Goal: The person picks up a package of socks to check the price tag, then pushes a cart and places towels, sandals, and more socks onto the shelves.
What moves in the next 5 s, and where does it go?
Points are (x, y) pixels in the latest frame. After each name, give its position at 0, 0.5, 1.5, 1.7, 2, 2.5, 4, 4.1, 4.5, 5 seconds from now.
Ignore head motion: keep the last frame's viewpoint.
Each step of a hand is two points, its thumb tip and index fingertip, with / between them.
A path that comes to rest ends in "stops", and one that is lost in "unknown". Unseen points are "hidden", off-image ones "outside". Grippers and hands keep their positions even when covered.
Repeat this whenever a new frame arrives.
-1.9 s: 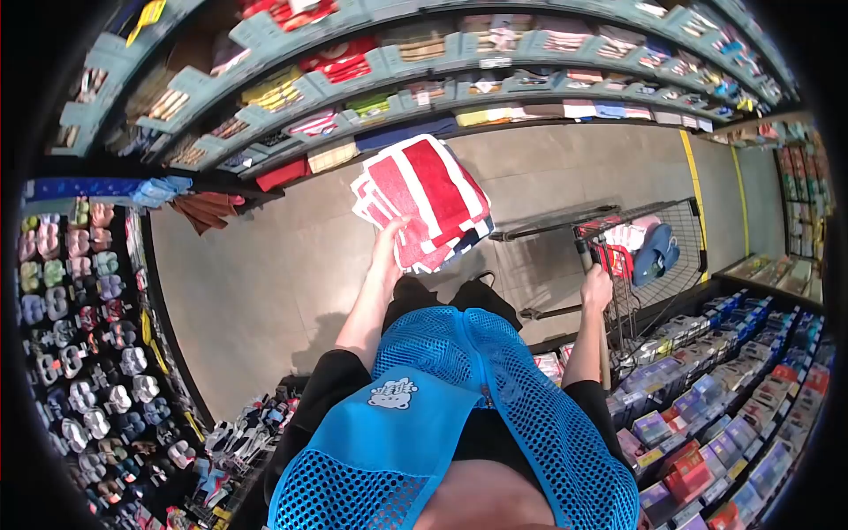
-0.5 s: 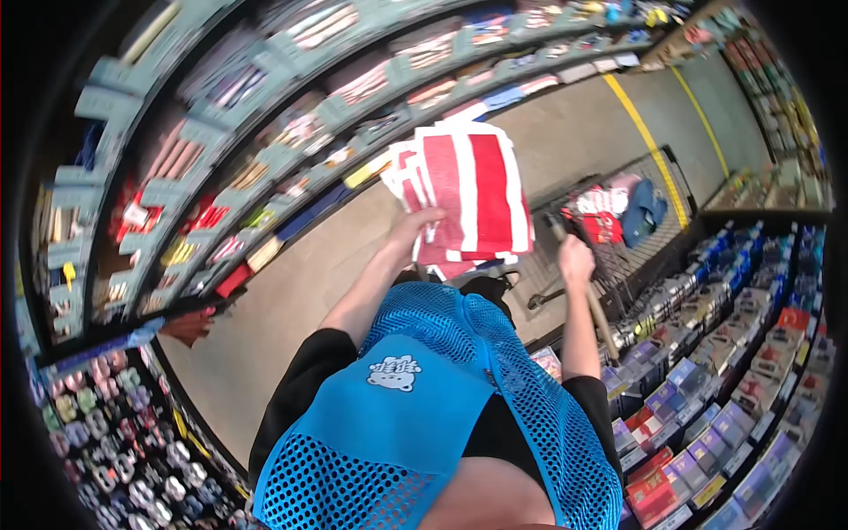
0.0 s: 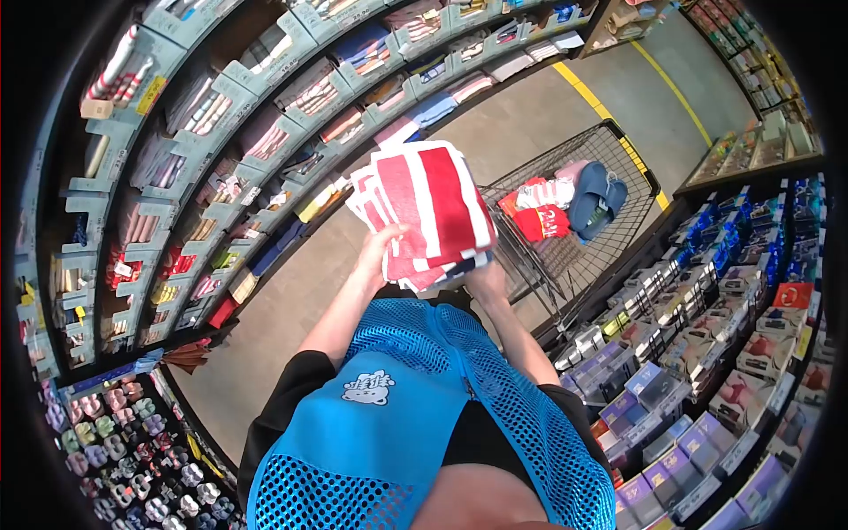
stack of red and navy striped towels: (425, 215) (467, 173) (452, 103) (463, 109) (480, 113) (563, 91) (563, 59) (562, 57) (535, 61) (527, 73)
black wire shopping cart: (563, 223) (582, 213) (616, 185) (616, 182) (618, 181) (636, 172) (640, 126) stops
left hand: (403, 226)/(408, 221) (448, 181)/(450, 171) (442, 109)/(443, 106) (457, 108)/(454, 107) (472, 113)/(463, 112) (549, 89)/(552, 92) (530, 63)/(522, 69) (544, 60)/(530, 63) (526, 54)/(522, 52) (518, 56)/(516, 59)
right hand: (464, 260)/(474, 265) (485, 226)/(497, 201) (560, 143)/(572, 150) (569, 132)/(578, 139) (582, 120)/(589, 127) (609, 109)/(614, 114) (612, 56)/(585, 58) (599, 57)/(584, 62) (552, 66)/(544, 73) (541, 80)/(531, 80)

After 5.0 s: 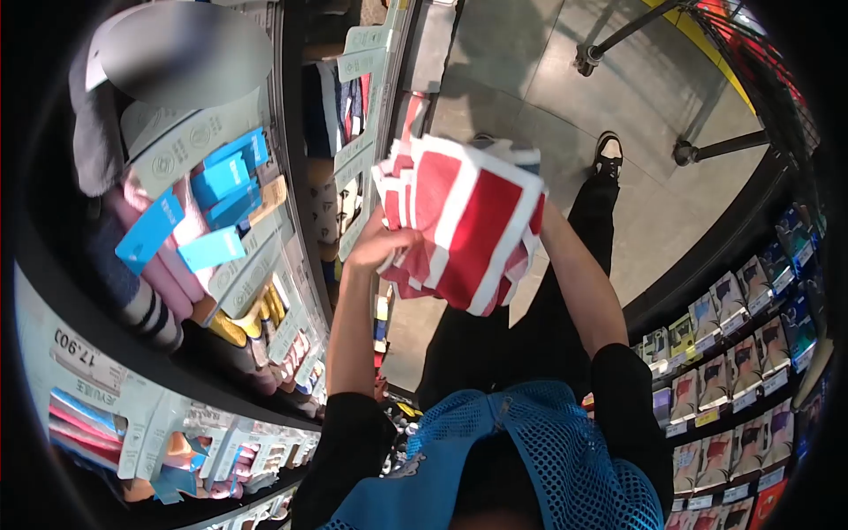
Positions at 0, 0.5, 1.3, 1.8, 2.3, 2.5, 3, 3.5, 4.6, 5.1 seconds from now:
stack of red and navy striped towels: (460, 223) (441, 205) (374, 138) (349, 116) (344, 122) (337, 117) (360, 133) (489, 202) (349, 139) (327, 159)
left hand: (414, 239)/(417, 198) (414, 232)/(408, 192) (360, 167)/(311, 139) (364, 164)/(305, 162) (363, 179)/(325, 152) (342, 168)/(306, 148) (405, 225)/(368, 200) (370, 197)/(421, 169) (316, 197)/(325, 171) (431, 263)/(446, 244)
right hand: (503, 158)/(481, 167) (535, 178)/(485, 188) (379, 164)/(390, 125) (348, 127)/(353, 83) (333, 135)/(345, 97) (323, 141)/(327, 123) (370, 146)/(379, 114) (547, 216)/(536, 185) (340, 122)/(345, 86) (288, 119)/(291, 99)

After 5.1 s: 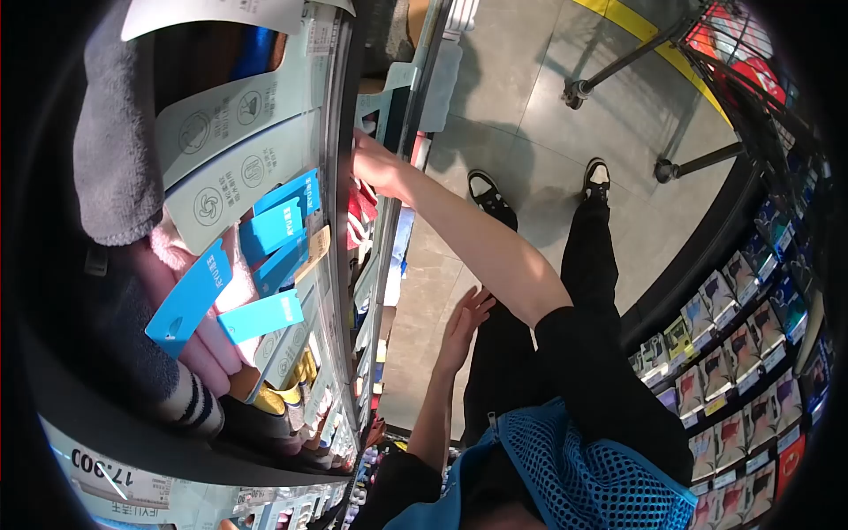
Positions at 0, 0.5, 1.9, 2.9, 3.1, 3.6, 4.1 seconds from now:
stack of red and navy striped towels: (362, 205) (366, 193) (363, 174) (363, 162) (359, 159) (350, 152) (358, 143)
left hand: (467, 307)/(474, 286) (345, 216)/(360, 168) (345, 225)/(347, 196) (343, 222)/(361, 207) (386, 258)/(352, 255) (337, 224)/(322, 212) (325, 220)/(320, 211)
right hand: (320, 160)/(317, 138) (349, 146)/(333, 147) (328, 114)/(316, 130) (335, 185)/(331, 171) (310, 150)/(306, 148) (331, 197)/(345, 177) (334, 212)/(330, 169)

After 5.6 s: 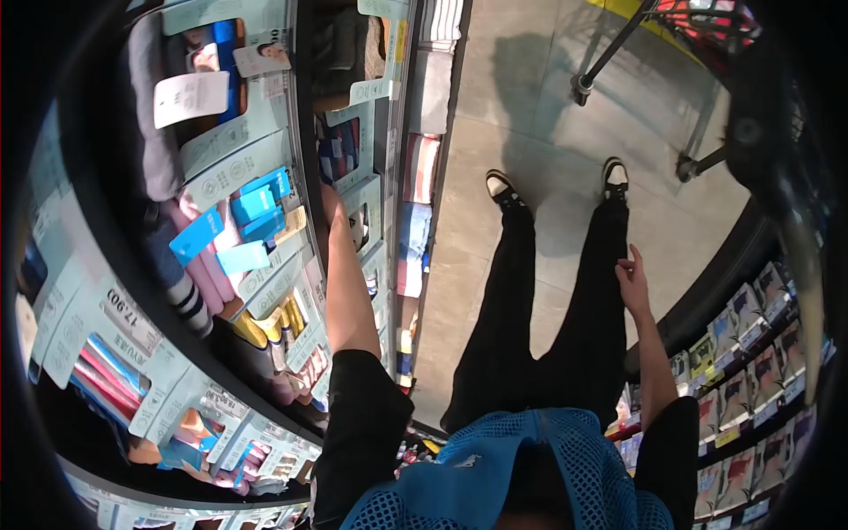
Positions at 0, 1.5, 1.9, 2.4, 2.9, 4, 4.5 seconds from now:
black wire shopping cart: (702, 53) hidden hidden hidden hidden hidden (771, 73)
left hand: (317, 170)/(297, 178) (382, 138)/(355, 141) (404, 146)/(373, 145) (369, 168)/(331, 155) (364, 138)/(328, 137) (540, 409)/(500, 393) (798, 294)/(763, 266)

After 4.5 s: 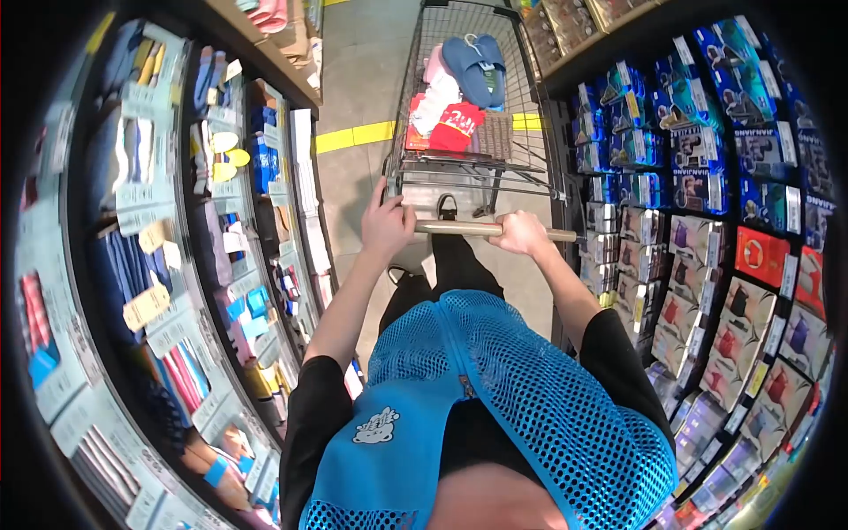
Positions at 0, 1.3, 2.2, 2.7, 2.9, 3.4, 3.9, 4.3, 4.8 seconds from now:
black wire shopping cart: (466, 117) (486, 45) (512, 43) (524, 76) (532, 105) (530, 178) (527, 259) (524, 344) (516, 410)
left hand: (410, 208)/(402, 214) (421, 118)/(407, 125) (405, 82)/(415, 62) (394, 61)/(397, 60) (403, 64)/(408, 63) (440, 80)/(445, 82) (489, 131)/(495, 135) (527, 228)/(527, 225) (558, 338)/(557, 331)
right hand: (493, 240)/(498, 232) (519, 119)/(519, 112) (578, 128)/(574, 145) (538, 183)/(528, 195) (523, 209)/(511, 221) (463, 268)/(447, 273) (420, 313)/(407, 310) (422, 371)/(409, 364) (431, 419)/(419, 411)

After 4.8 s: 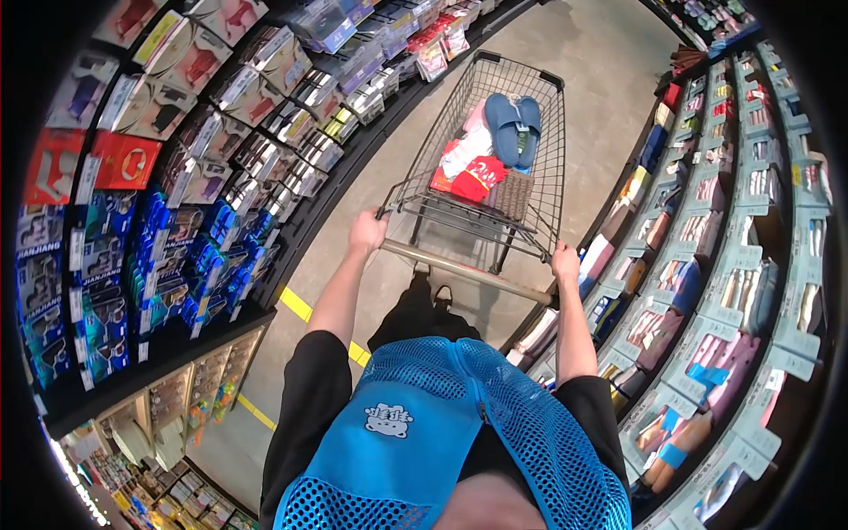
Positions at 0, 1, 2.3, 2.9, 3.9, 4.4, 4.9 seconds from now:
black wire shopping cart: (488, 166) (589, 65) (631, 6) outside outside stops
left hand: (385, 216)/(382, 214) (511, 65)/(505, 66) outside outside outside stops
right hand: (561, 240)/(563, 249) (632, 143)/(630, 154) (666, 55)/(665, 64) (674, 37)/(674, 45) (675, 25)/(676, 32) stops

